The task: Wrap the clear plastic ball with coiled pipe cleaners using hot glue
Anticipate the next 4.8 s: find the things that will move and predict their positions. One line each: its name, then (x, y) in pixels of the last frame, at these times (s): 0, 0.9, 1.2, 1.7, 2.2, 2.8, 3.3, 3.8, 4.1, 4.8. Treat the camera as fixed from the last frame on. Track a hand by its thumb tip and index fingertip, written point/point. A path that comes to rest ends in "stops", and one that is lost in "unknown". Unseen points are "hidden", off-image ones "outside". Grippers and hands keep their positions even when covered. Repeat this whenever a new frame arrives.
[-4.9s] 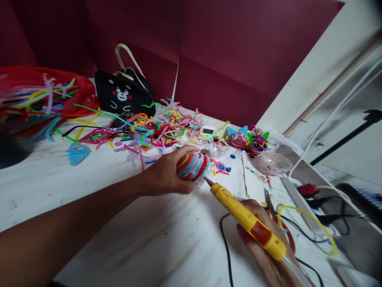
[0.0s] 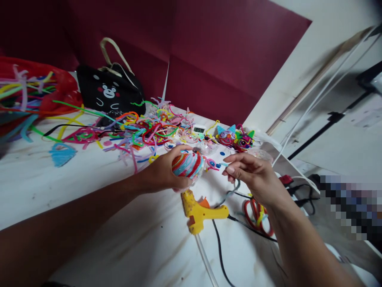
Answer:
ball wrapped in striped pipe cleaners: (189, 166) (191, 174) stops
light blue pipe cleaner: (233, 187) (207, 183) (209, 184) (217, 184) (213, 185) (213, 183) (210, 185) (210, 180) (215, 180) (219, 176)
left hand: (192, 183)/(193, 152) (192, 192)/(198, 159) (190, 194)/(198, 158) (191, 193)/(198, 157) (189, 194)/(198, 157) (190, 192)/(199, 160) (189, 190)/(198, 162) (190, 190)/(197, 161) (190, 192)/(198, 163) (190, 194)/(200, 166)
right hand: (224, 168)/(224, 167) (210, 182)/(208, 189) (211, 184)/(207, 191) (206, 185)/(205, 189) (206, 188)/(206, 187) (201, 188)/(215, 167) (200, 189)/(211, 169) (208, 186)/(210, 179) (211, 182)/(211, 184) (206, 182)/(211, 180)

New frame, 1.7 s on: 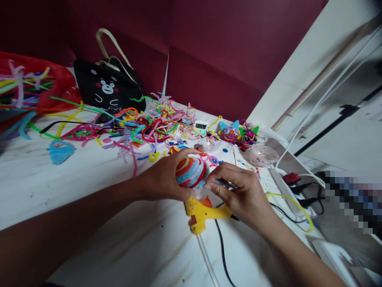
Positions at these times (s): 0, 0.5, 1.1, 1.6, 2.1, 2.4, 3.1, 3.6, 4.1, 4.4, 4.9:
light blue pipe cleaner: (220, 183) (215, 184) (214, 181) (211, 184) (211, 179) (216, 179) (220, 175) (222, 175) (218, 176) (210, 182) (211, 183)
left hand: (192, 192)/(199, 154) (190, 193)/(199, 154) (191, 191)/(200, 157) (190, 189)/(199, 159) (190, 189)/(198, 158) (190, 191)/(199, 160) (190, 194)/(202, 163) (191, 195)/(202, 166) (192, 199)/(203, 167) (192, 200)/(204, 167) (188, 201)/(206, 165)
right hand: (208, 184)/(207, 188) (207, 187)/(207, 186) (202, 187)/(217, 165) (201, 188)/(213, 167) (210, 186)/(211, 178) (213, 181)/(213, 182) (207, 181)/(213, 179) (208, 180)/(212, 181) (210, 181)/(216, 178) (213, 183)/(218, 178) (213, 183)/(220, 168)

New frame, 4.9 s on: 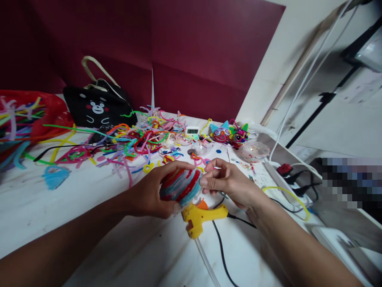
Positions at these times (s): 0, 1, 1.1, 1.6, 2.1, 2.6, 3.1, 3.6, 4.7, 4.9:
ball wrapped in striped pipe cleaners: (181, 186) (208, 159) (210, 160) (212, 150) (207, 150) (208, 154) (210, 155) (212, 157) (214, 167) (215, 166)
light blue pipe cleaner: (199, 187) (242, 180) (242, 180) (239, 179) (245, 171) (227, 159) (228, 161) (238, 160) (236, 171) (234, 170)
left hand: (179, 207)/(194, 170) (212, 179)/(223, 141) (210, 173)/(223, 140) (221, 164)/(218, 136) (212, 164)/(215, 135) (209, 170)/(217, 139) (214, 174)/(222, 140) (210, 177)/(226, 139) (208, 187)/(238, 149) (209, 192)/(242, 151)
right hand: (198, 187)/(207, 171) (231, 154)/(237, 145) (231, 154)/(238, 145) (228, 153)/(238, 148) (231, 153)/(231, 158) (229, 157)/(228, 164) (231, 158)/(235, 159) (243, 157)/(249, 154) (242, 175)/(249, 158) (242, 173)/(244, 152)

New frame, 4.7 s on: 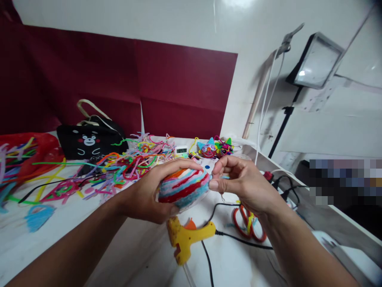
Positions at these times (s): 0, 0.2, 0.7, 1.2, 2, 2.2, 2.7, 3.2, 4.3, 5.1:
ball wrapped in striped pipe cleaners: (184, 187) (183, 187) (183, 185) (188, 174) (185, 174) (185, 174) (185, 173) (185, 175) (184, 173) (182, 168)
light blue pipe cleaner: (204, 188) (203, 188) (196, 191) (194, 181) hidden hidden hidden hidden hidden hidden
left hand: (181, 207)/(202, 170) (180, 211)/(203, 171) (182, 214)/(195, 163) (177, 193)/(193, 158) (194, 191)/(194, 158) (193, 193)/(195, 160) (193, 190)/(194, 159) (194, 193)/(193, 164) (194, 191)/(187, 158) (190, 183)/(181, 148)
right hand: (207, 192)/(215, 175) (206, 190)/(212, 170) (207, 186)/(196, 168) (208, 177)/(204, 162) (190, 188)/(203, 161) (194, 188)/(203, 161) (195, 186)/(204, 163) (196, 188)/(202, 169) (193, 189)/(200, 170) (193, 185)/(197, 188)

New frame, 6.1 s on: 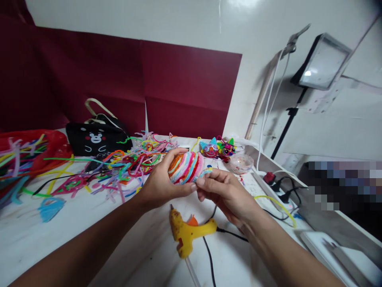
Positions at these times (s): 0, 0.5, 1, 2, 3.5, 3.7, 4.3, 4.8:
ball wrapped in striped pipe cleaners: (186, 168) (168, 173) (162, 176) (165, 181) (170, 189) stops
yellow hot glue gun: (187, 232) (187, 232) (186, 234) (218, 200) (211, 202) (212, 203) (213, 203) (216, 205)
left hand: (197, 185)/(187, 152) (179, 187)/(171, 158) (170, 185)/(163, 163) (173, 194)/(166, 168) (177, 207)/(174, 177) (178, 209)/(175, 179) (178, 210)/(176, 180) (178, 207)/(175, 180)
right hand: (195, 183)/(201, 187) (197, 250)/(195, 245) (208, 248)/(196, 233) (220, 214)/(213, 210) (219, 210)/(209, 215) (221, 210)/(209, 215) (221, 213)/(215, 220) (224, 217)/(217, 216)

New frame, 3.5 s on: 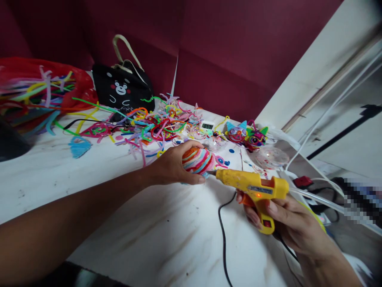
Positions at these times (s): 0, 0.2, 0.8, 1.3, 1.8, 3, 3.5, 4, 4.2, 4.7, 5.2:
left hand: (205, 182)/(202, 149) (205, 184)/(204, 152) (204, 185)/(205, 153) (206, 182)/(203, 153) (206, 180)/(202, 154) (205, 168)/(202, 149) stops
right hand: (264, 202)/(241, 201) (265, 202)/(242, 201) (262, 205)/(245, 207) (261, 209)/(248, 203) (257, 214)/(245, 199) (264, 206)/(247, 191) unknown

